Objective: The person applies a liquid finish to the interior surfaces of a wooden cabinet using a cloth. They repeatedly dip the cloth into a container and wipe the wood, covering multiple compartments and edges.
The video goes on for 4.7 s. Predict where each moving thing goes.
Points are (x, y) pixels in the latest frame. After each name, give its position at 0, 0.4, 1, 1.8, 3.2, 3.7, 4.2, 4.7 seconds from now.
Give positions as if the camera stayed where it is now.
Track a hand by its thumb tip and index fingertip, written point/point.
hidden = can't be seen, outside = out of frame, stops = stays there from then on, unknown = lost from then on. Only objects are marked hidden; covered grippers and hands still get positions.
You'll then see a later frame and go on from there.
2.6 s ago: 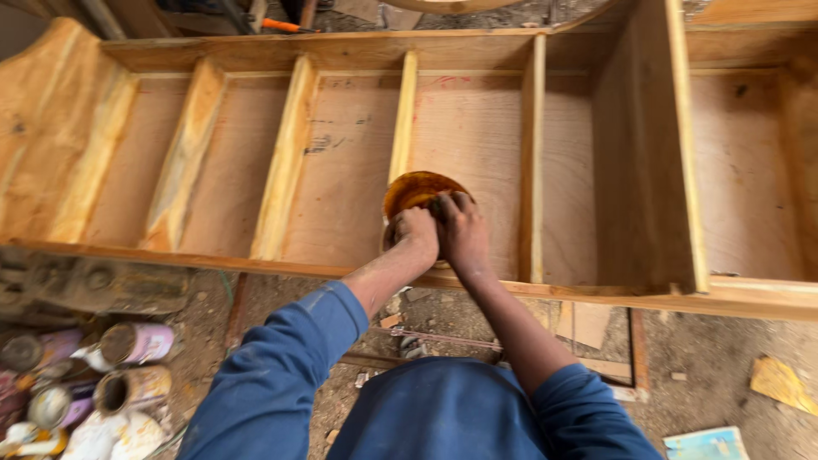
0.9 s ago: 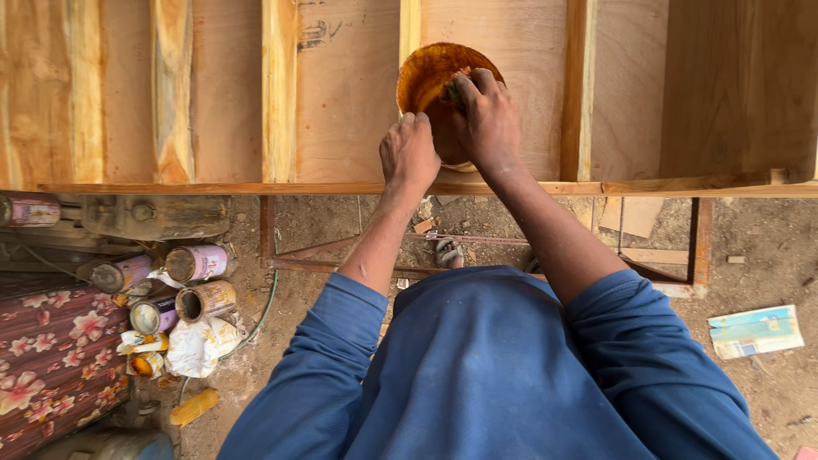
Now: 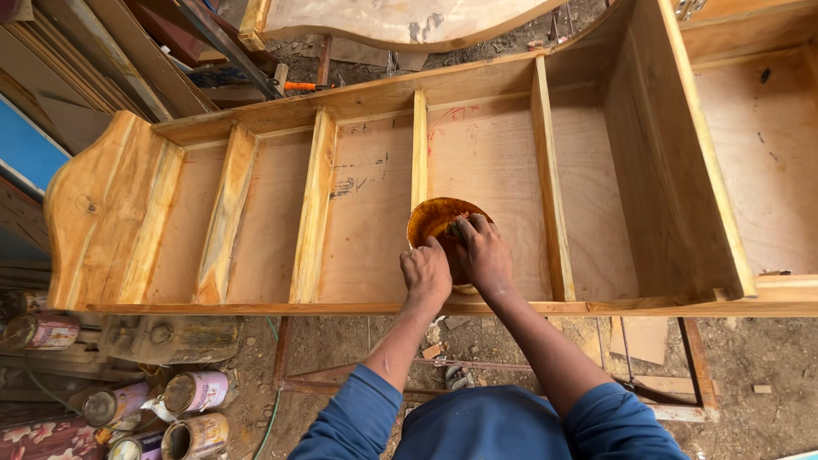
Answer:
left hand: (434, 264)/(429, 252) (438, 267)/(429, 252) (440, 264)/(437, 249) (431, 280)/(425, 276) (424, 277)/(424, 263) (436, 275)/(428, 274) (444, 271)/(439, 268) (431, 268)/(434, 270)

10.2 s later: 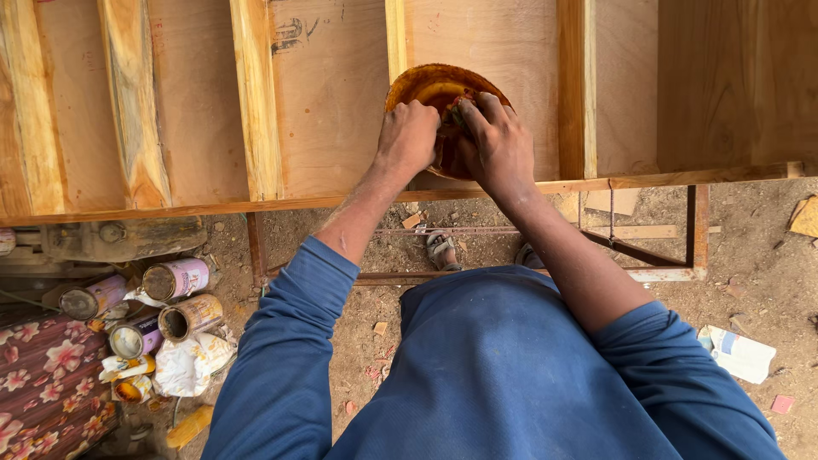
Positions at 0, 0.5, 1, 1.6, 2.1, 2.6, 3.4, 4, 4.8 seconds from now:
stained plastic scrap: hidden hidden (424, 125) (424, 117) (440, 128) (433, 142) (435, 134) (432, 135) (354, 89)
left hand: (422, 137)/(426, 130) (416, 132)/(425, 127) (422, 120)/(426, 118) (424, 107)/(419, 101) (437, 133)/(439, 111) (418, 137)/(414, 137) (409, 137)/(422, 122) (408, 137)/(423, 122) (366, 79)/(379, 90)

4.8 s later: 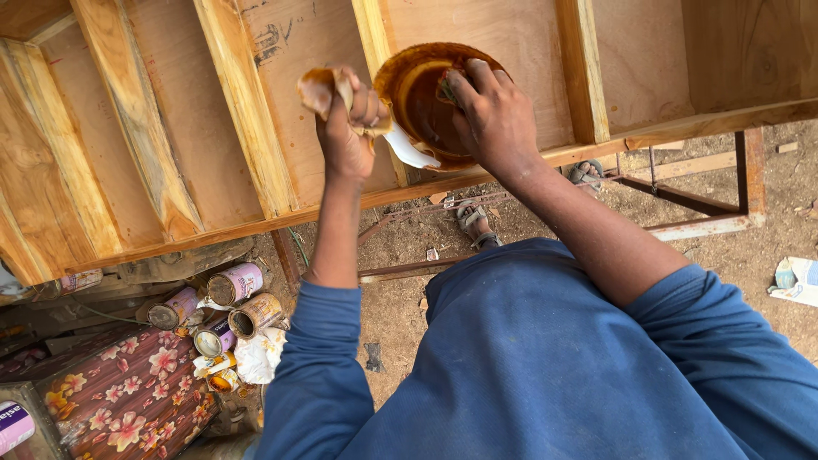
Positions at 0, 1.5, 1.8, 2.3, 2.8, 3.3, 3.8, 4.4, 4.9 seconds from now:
stained plastic finish container: (438, 106) (433, 90) (434, 87) (438, 83) (431, 91) (434, 93) (434, 93) (434, 93) (433, 77)
stained orange-green cloth: (449, 88) (445, 71) (446, 69) (454, 67) (450, 72) (461, 44) (464, 60) (603, 49) (598, 107)
stained plastic scrap: (332, 96) (377, 222) (375, 239) (419, 231) hidden hidden hidden hidden hidden
left hand: (343, 83)/(359, 91) (371, 209)/(367, 205) (381, 227)/(370, 229) (414, 216)/(399, 225) (445, 199)/(413, 194) (419, 159)/(411, 155) (319, 157)/(275, 196) (309, 178)/(278, 203) (397, 122)/(369, 86)
right hand: (464, 115)/(456, 72) (455, 81)/(442, 56) (453, 81)/(445, 48) (465, 77)/(452, 43) (455, 83)/(444, 53) (474, 50)/(463, 20) (475, 72)/(458, 33) (619, 66)/(610, 26) (615, 120)/(608, 89)

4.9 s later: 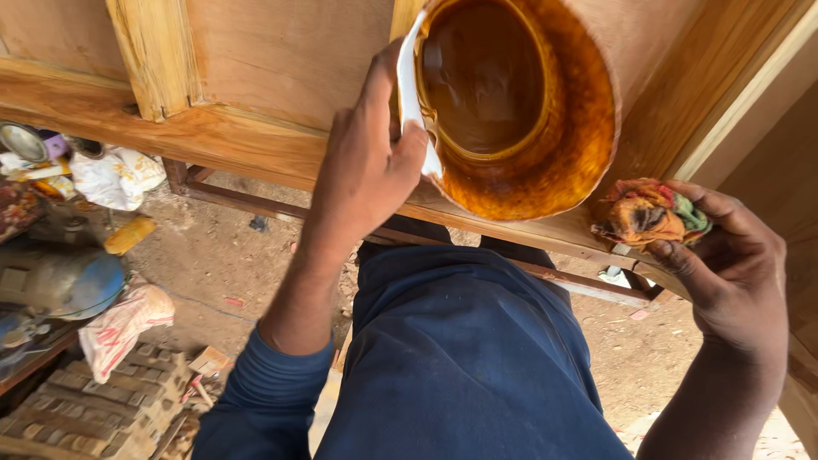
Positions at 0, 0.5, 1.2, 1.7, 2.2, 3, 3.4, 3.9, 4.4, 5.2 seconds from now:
stained plastic finish container: (511, 102) (611, 30) (578, 38) (578, 38) (578, 38) (578, 38) (578, 38) (578, 38) (578, 38) hidden
stained orange-green cloth: (649, 213) (541, 178) (423, 166) (429, 164) (416, 159) (421, 156) (446, 180) (400, 184) (464, 192) (542, 208)
left hand: (416, 114)/(398, 35) outside/(497, 7) (153, 88)/(102, 92) (174, 87)/(115, 117) (176, 90)/(121, 122) (178, 83)/(134, 144) (175, 86)/(122, 141) (174, 92)/(118, 140) (169, 87)/(117, 133) (171, 86)/(117, 125)
right hand: (656, 246)/(672, 199) (545, 203)/(544, 152) (434, 179)/(414, 147) (431, 167)/(408, 148) (410, 169)/(402, 152) (420, 157)/(410, 143) (450, 189)/(427, 179) (417, 197)/(386, 182) (464, 199)/(444, 190) (533, 214)/(519, 203)

